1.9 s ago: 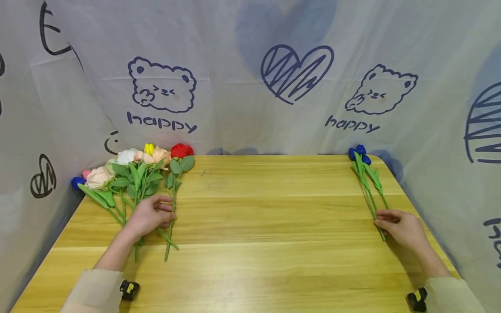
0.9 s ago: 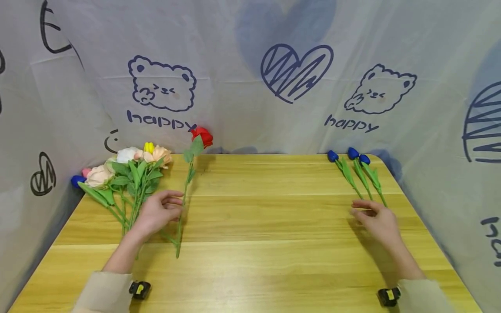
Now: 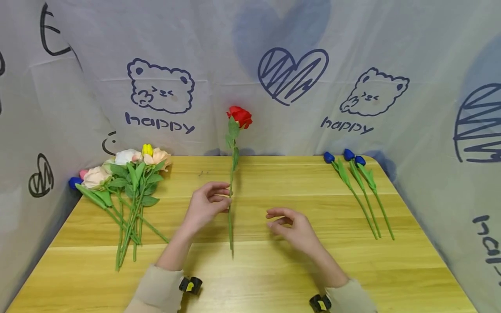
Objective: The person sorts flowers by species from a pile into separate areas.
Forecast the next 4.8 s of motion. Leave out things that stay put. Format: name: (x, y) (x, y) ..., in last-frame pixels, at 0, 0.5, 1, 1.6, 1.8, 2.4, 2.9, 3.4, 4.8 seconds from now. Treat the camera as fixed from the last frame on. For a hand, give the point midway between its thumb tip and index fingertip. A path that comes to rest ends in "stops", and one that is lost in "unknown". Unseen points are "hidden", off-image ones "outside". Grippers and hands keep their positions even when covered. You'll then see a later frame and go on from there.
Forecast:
red rose: (233, 165) (253, 163) (253, 163) (264, 167) (266, 176) (262, 185) stops
left hand: (230, 191) (250, 194) (248, 192) (215, 191) (201, 193) (167, 197) (151, 200) (145, 205) (144, 204)
right hand: (266, 215) (250, 219) (252, 216) (267, 214) (271, 219) (269, 222) (267, 223) stops

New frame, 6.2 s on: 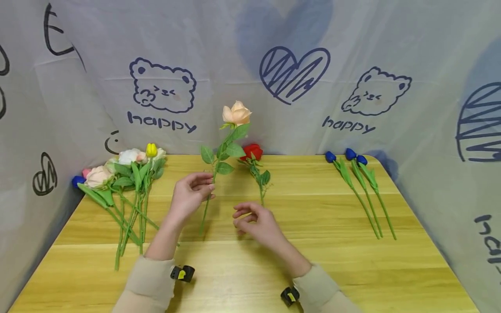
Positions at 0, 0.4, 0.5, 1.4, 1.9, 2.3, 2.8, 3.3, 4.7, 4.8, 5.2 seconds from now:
peach rose: (218, 162) (235, 157) (236, 158) (252, 163) (264, 176) (272, 183) stops
pale pink tulip: (138, 187) (138, 187) (138, 187) (138, 187) (138, 187) (138, 187) (138, 187) (137, 187) (154, 178) (163, 175) (202, 165)
left hand: (213, 180) (232, 177) (234, 177) (225, 177) (182, 182) (158, 190) (139, 197) (139, 211) (160, 196) (168, 194) (207, 185)
right hand: (234, 212) (228, 213) (229, 211) (254, 210) (272, 220) (278, 220) (278, 221) (276, 222) (282, 205) (281, 204) (264, 207)

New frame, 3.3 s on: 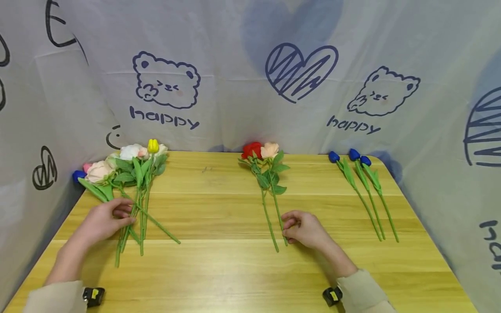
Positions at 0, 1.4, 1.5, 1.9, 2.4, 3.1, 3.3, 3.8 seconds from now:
pale pink tulip: (139, 184) (157, 176) (167, 174) (207, 164) (245, 163) (257, 165) (257, 165) (281, 168)
left hand: (140, 208) (161, 193) (170, 191) (209, 183) (245, 183) (256, 184) (257, 184) (239, 185)
right hand: (279, 222) (285, 205) (283, 204) (267, 207) (249, 212) (254, 210) (255, 210) (279, 211)

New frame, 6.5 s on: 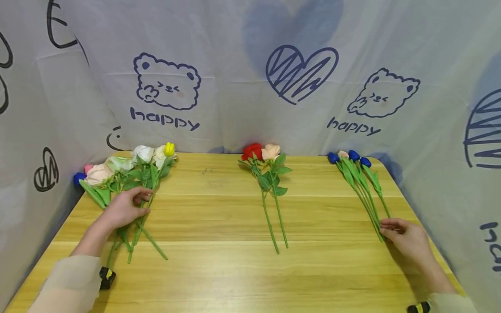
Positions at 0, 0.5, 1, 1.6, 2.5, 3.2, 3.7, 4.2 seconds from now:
yellow tulip: (156, 183) (161, 186) (164, 186) (162, 170) (223, 156) (247, 166) (252, 171) (281, 163)
left hand: (157, 198) (155, 198) (156, 196) (160, 185) (219, 178) (244, 186) (249, 189) (229, 180)
right hand: (372, 222) (371, 221) (371, 221) (363, 208) (282, 202) (247, 212) (251, 213) (281, 206)

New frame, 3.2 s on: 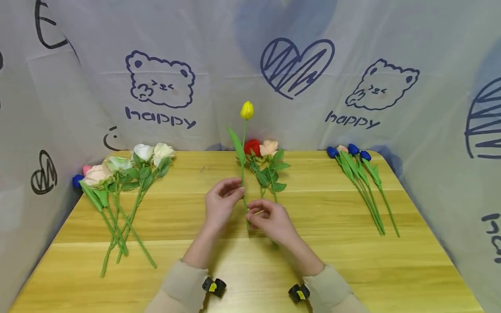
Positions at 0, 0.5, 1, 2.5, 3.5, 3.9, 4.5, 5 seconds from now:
yellow tulip: (243, 163) (248, 169) (278, 160) (370, 186) stops
left hand: (242, 184) (247, 187) (226, 178) (140, 200) (143, 205) (142, 203) (138, 202) (137, 196)
right hand: (245, 209) (249, 211) (279, 203) (373, 214) (376, 214) (377, 214) (376, 214) (374, 208)

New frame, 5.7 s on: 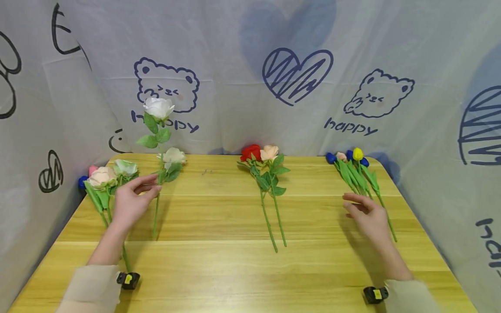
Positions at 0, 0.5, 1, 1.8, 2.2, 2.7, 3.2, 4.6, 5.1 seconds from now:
white rose: (161, 159) (208, 147) (239, 152) (246, 159) (250, 156) (262, 162) (271, 176) (265, 185) (265, 185)
cream rose: (158, 183) (158, 183) (158, 183) (158, 183) (158, 183) (158, 183) (158, 183) (146, 198) (146, 197)
left hand: (163, 179) (208, 173) (237, 176) (244, 180) (245, 179) (225, 179) (196, 188) (147, 203) (147, 204)
right hand: (337, 197) (289, 194) (251, 200) (243, 207) (248, 205) (262, 205) (277, 213) (275, 222) (275, 223)

